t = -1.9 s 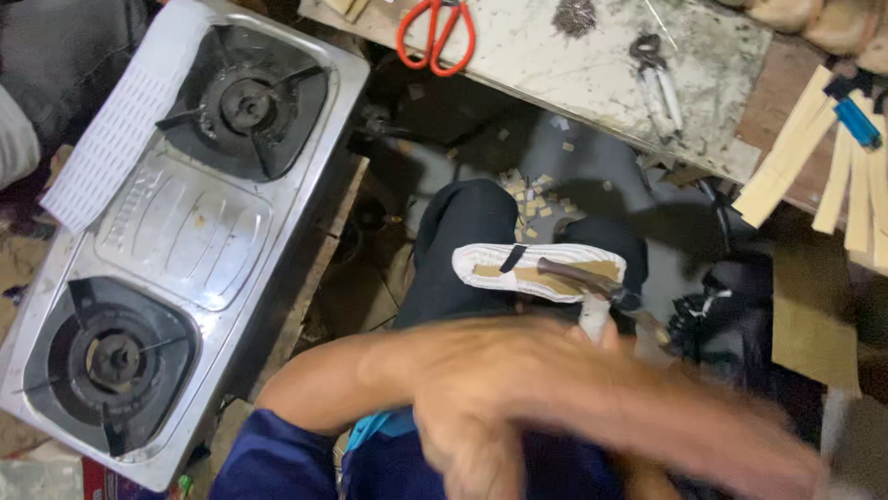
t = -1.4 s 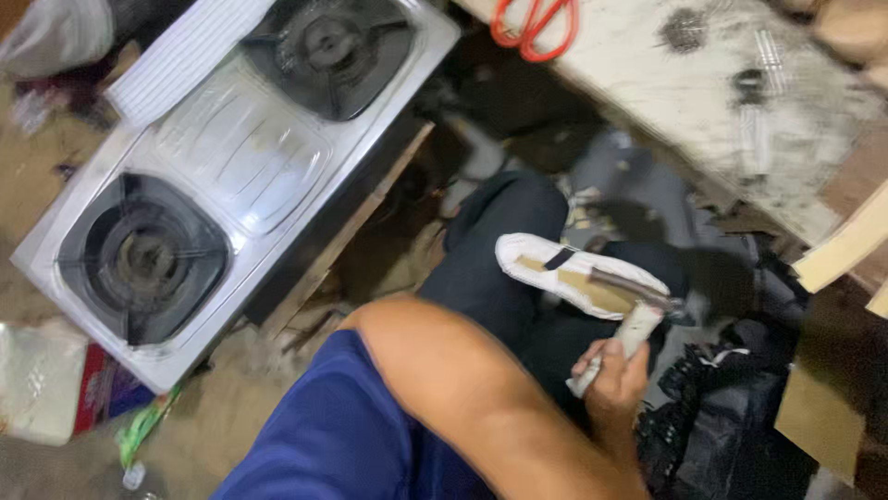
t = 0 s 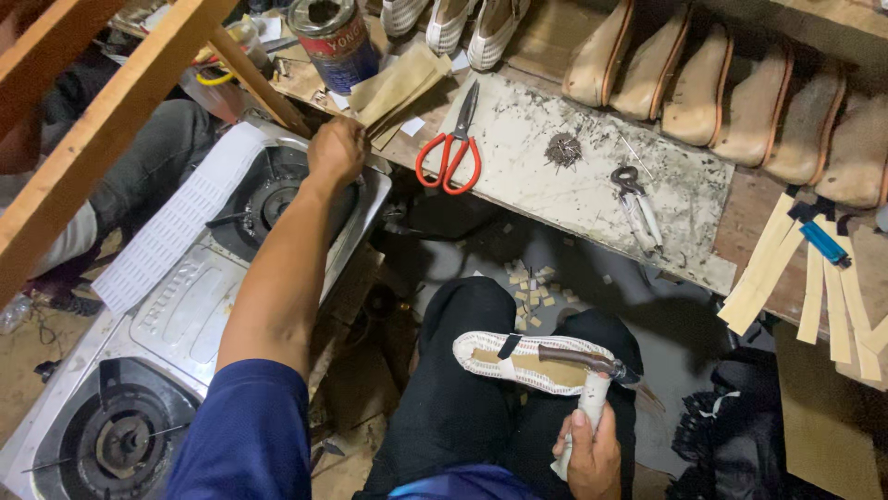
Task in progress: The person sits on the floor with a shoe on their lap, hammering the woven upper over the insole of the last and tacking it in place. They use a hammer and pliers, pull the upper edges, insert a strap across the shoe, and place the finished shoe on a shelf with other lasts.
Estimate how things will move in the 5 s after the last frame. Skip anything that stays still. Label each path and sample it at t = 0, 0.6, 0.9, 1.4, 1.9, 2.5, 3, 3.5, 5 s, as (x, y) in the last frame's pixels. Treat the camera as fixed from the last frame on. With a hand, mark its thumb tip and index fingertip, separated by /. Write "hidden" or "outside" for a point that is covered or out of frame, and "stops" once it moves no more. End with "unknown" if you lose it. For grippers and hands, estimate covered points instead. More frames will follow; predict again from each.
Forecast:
hammer with white-wrapped handle: (592, 396) (593, 397) (595, 400) (595, 402) (591, 402) (594, 422) (489, 461) (715, 408) (590, 464)
tan cardboard strip: hidden hidden hidden hidden (398, 81) (452, 221) (502, 372) (589, 389) (543, 371)
bunch of tan cardboard strips: (397, 92) (405, 89) (414, 81) (415, 81) (408, 89) (386, 115) stops
left hand: (371, 123)/(368, 123) (393, 111)/(378, 100) (421, 100)/(402, 94) (414, 94)/(400, 84) (410, 101)/(392, 94) (463, 229)/(461, 231) (507, 371)/(512, 380) (482, 377)/(485, 343) (500, 357)/(496, 333)
right hand: (580, 411)/(581, 393) (581, 411)/(585, 392) (585, 410)/(596, 390) (583, 406)/(593, 391) (577, 400)/(596, 392) (562, 419)/(595, 400) (514, 468)/(524, 438) (664, 411)/(691, 400) (567, 460)/(590, 428)

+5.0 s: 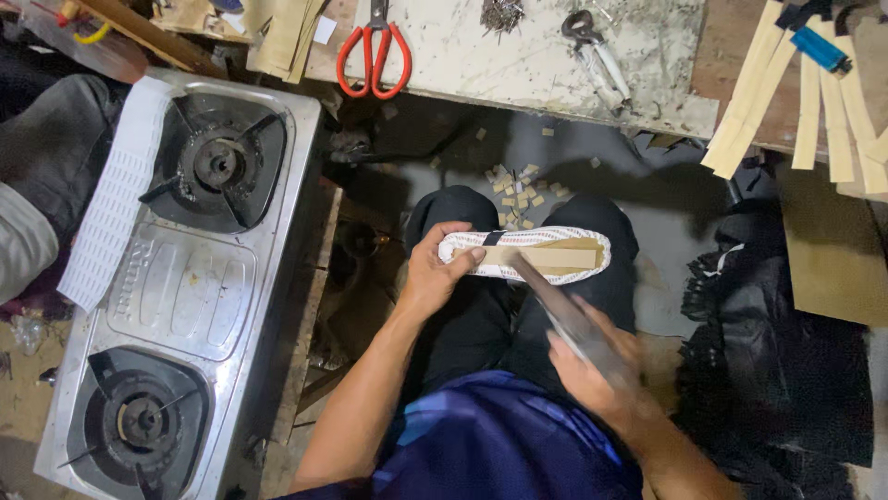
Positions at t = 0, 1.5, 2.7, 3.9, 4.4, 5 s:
hammer with white-wrapped handle: (583, 333) (635, 408) (697, 99) (680, 129) stops
white woven shoe with strap on a last: (524, 256) (529, 255) (543, 299) outside outside outside
left hand: (480, 253)/(473, 230) (445, 233)/(464, 226) (499, 334)/(500, 292) outside outside outside
right hand: (557, 334)/(575, 298) (562, 375)/(577, 335) (691, 159)/(729, 113) unknown

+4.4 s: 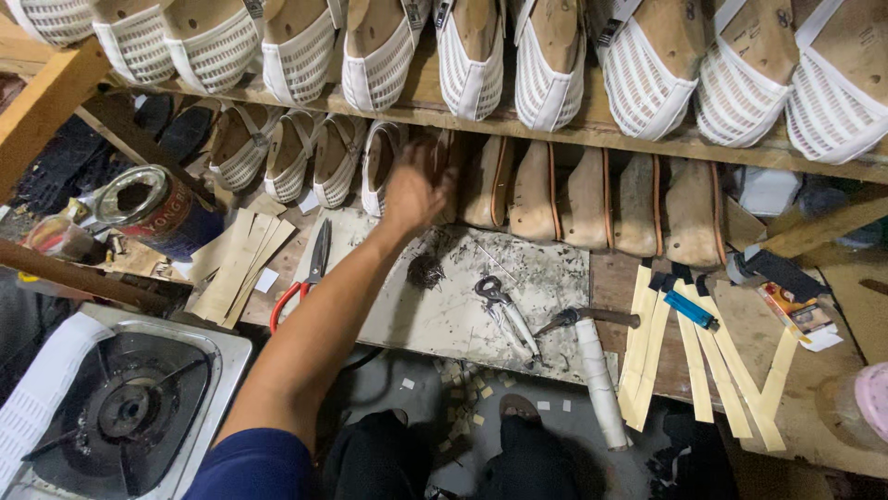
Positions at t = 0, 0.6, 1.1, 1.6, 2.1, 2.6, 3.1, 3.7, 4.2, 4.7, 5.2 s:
wooden shoe last with insole: (441, 178) (434, 194) (481, 443) outside outside outside outside outside (460, 499) stops
left hand: (456, 168)/(428, 112) (416, 205)/(412, 181) outside/(434, 450) outside/(363, 477) outside outside outside outside outside outside outside

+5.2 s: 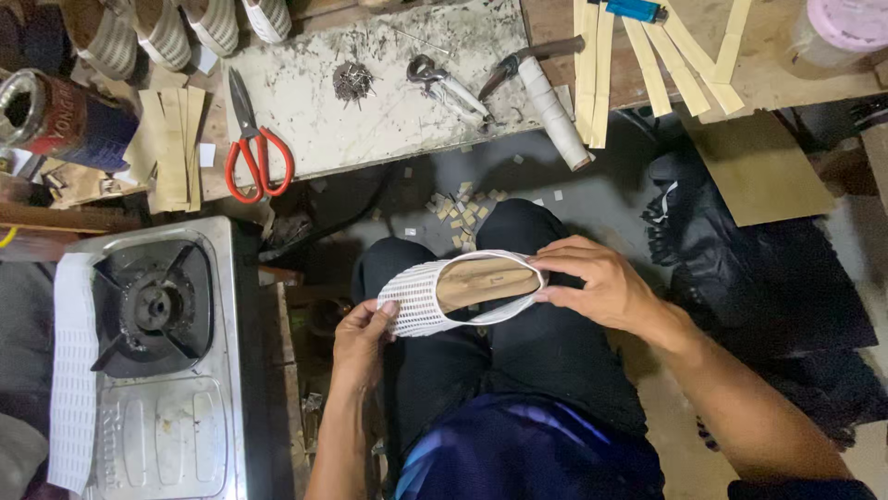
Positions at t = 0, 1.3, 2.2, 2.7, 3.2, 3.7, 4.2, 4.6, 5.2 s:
wooden shoe last with insole: (479, 283) (477, 321) (491, 298) (494, 347) (552, 444) (554, 464) (561, 468) (551, 453) (547, 406)
white woven shoe upper: (455, 293) (448, 310) (466, 295) (429, 332) (461, 400) (463, 411) (465, 431) (462, 426) (429, 438)
left hand: (389, 305)/(392, 309) (357, 330)/(366, 332) (439, 312)/(447, 297) (474, 374)/(470, 319) (506, 454)/(506, 425) (516, 466)/(499, 390) (515, 486)/(507, 407) (514, 471)/(504, 433) (515, 463)/(497, 428)
right hand: (540, 299)/(533, 262) (575, 345)/(556, 286) (475, 340)/(467, 253) (477, 381)/(464, 310) (536, 459)/(517, 415) (543, 473)/(521, 443) (551, 485)/(530, 463) (534, 485)/(519, 447) (457, 195)/(455, 178)

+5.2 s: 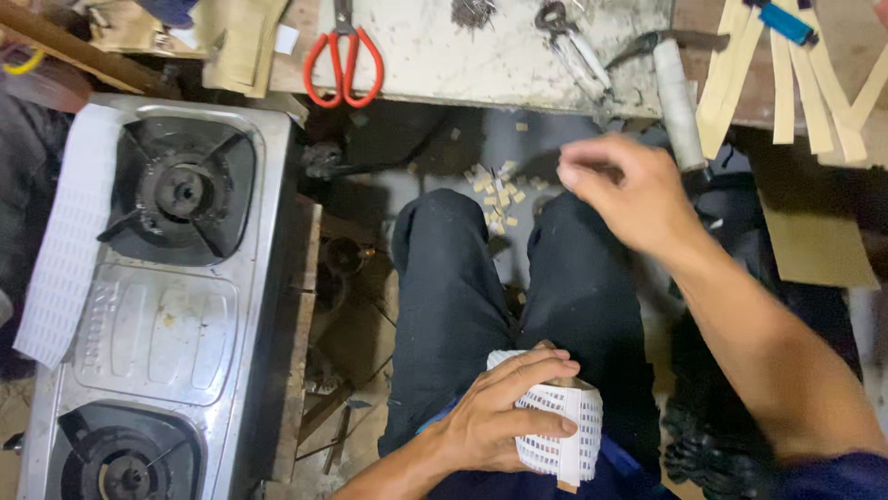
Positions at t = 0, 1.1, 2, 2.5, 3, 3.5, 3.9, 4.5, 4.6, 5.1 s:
hammer with white-wrapped handle: (676, 94) (676, 94) (676, 94) (676, 94) (676, 94) (676, 94) (676, 94) (749, 147) (754, 263) (835, 491)
wooden shoe last with insole: (552, 410) (532, 382) (567, 417) (566, 417) (569, 422) (566, 423) (568, 423) (569, 412) (566, 409) (574, 429)
white woven shoe upper: (556, 424) (540, 391) (571, 437) (571, 438) (575, 447) (571, 448) (572, 445) (572, 428) (571, 425) (578, 442)
left hand: (566, 463)/(566, 425) (549, 434)/(548, 391) (581, 474)/(585, 434) (583, 473)/(590, 438) (582, 476)/(603, 452) (577, 477)/(597, 453) (585, 484)/(590, 448) (585, 481)/(584, 430) (585, 477)/(584, 426) (588, 492)/(591, 442)
right hand: (570, 177)/(569, 159) (503, 12)/outside (606, 419)/(606, 410) (603, 416)/(608, 404) (611, 428)/(616, 418) (602, 434)/(599, 408) (670, 263)/(674, 231) (720, 193)/(768, 130) (727, 332)/(748, 274) outside/(764, 496)

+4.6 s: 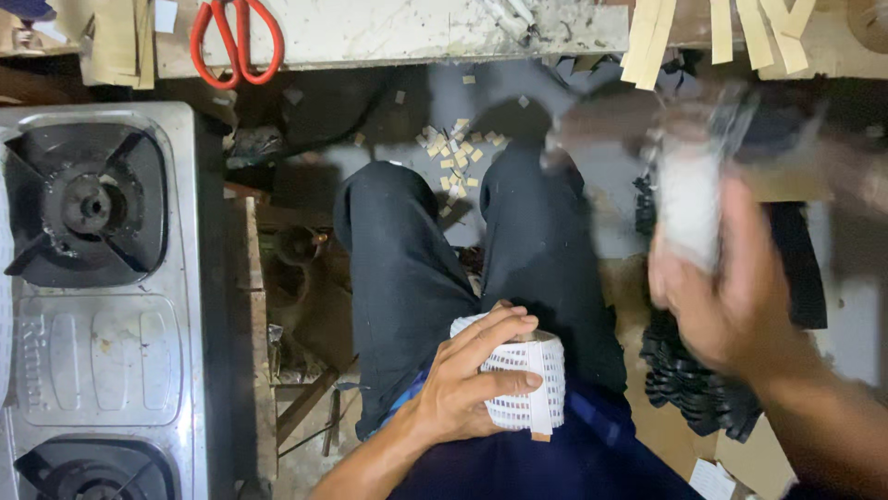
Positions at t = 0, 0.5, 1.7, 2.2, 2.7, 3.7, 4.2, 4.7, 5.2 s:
hammer with white-wrapped handle: (690, 187) (785, 404) (651, 478) (637, 391) (678, 383) (671, 378) (628, 375) (632, 108) (589, 3)
wooden shoe last with insole: (519, 364) (529, 382) (526, 377) (526, 378) (526, 375) (528, 374) (525, 372) (517, 389) (511, 343)
white woven shoe upper: (524, 379) (534, 394) (531, 388) (531, 390) (531, 387) (533, 385) (529, 383) (522, 415) (528, 362)
left hand: (545, 425)/(534, 380) (549, 439)/(543, 394) (538, 427)/(535, 389) (538, 426)/(539, 386) (534, 423)/(540, 382) (536, 424)/(540, 380) (538, 425)/(539, 379) (505, 381)/(528, 349) (495, 332)/(505, 309)
right hand: (671, 262)/(688, 199) (707, 457)/(719, 413) (678, 478)/(665, 428) (686, 455)/(681, 413) (698, 464)/(698, 419) (685, 444)/(693, 403) (659, 425)/(653, 376) (621, 150)/(632, 85) (588, 63)/(594, 12)

